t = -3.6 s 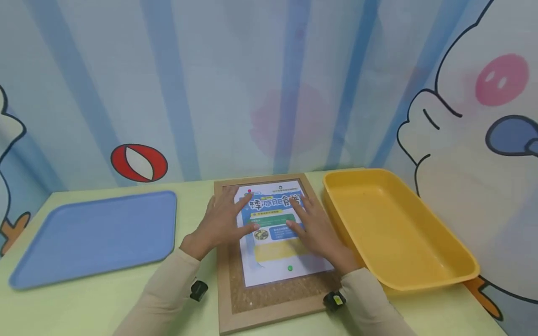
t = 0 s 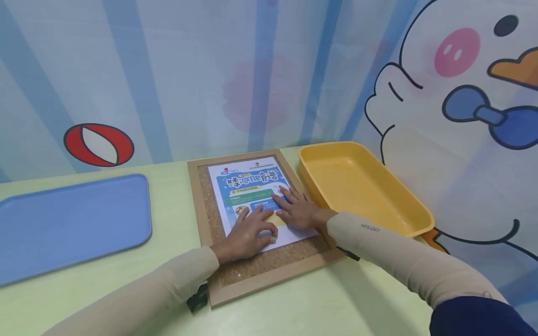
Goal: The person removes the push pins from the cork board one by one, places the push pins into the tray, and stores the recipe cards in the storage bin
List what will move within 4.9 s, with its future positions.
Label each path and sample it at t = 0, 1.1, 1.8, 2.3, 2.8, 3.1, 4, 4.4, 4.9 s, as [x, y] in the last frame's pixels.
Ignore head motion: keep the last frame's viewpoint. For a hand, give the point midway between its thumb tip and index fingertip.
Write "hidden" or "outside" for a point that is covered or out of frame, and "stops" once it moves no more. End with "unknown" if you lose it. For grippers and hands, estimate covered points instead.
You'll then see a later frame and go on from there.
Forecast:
left hand: [275, 234] [273, 233] [248, 224] [214, 211] [181, 213] [151, 206] [121, 219] [125, 219] [126, 220]

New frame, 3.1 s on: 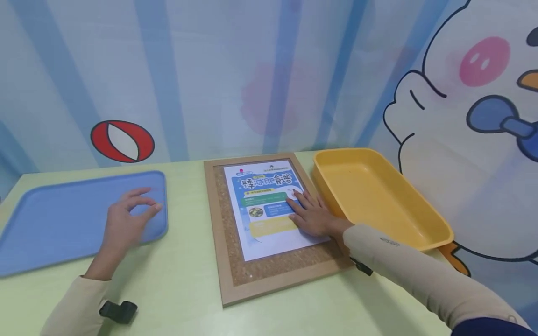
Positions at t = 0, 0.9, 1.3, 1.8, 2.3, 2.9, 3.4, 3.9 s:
left hand: [168, 202] [139, 214] [143, 214] [143, 215] [157, 192] [216, 175] [234, 172] [240, 164]

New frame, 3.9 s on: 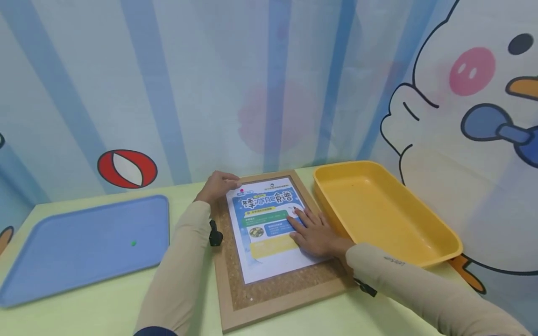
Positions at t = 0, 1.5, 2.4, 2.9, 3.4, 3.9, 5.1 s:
left hand: [241, 182] [245, 189] [245, 189] [238, 186] [226, 191] [200, 203] [130, 240]

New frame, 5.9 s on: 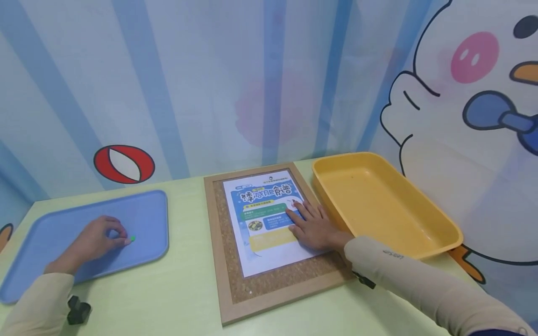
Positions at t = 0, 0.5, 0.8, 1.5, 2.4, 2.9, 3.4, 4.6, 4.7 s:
left hand: [137, 236] [137, 236] [136, 235] [143, 213] [206, 186] [233, 177] [251, 175] [272, 172] [272, 173]

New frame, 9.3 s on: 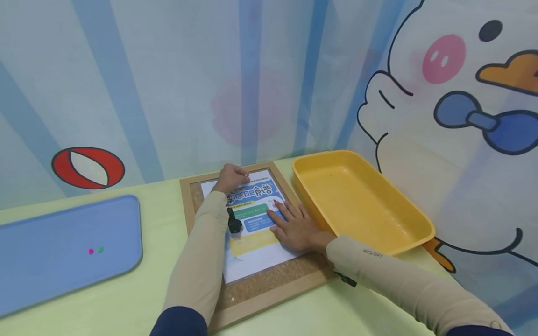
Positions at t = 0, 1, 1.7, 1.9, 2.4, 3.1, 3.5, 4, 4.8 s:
dark metallic push pin: [247, 179] [244, 180] [239, 183] [237, 186] [226, 192] [204, 206] [177, 222] [132, 241] hidden
left hand: [250, 176] [246, 174] [242, 179] [238, 181] [228, 185] [207, 200] [183, 213] [143, 232] [109, 243]

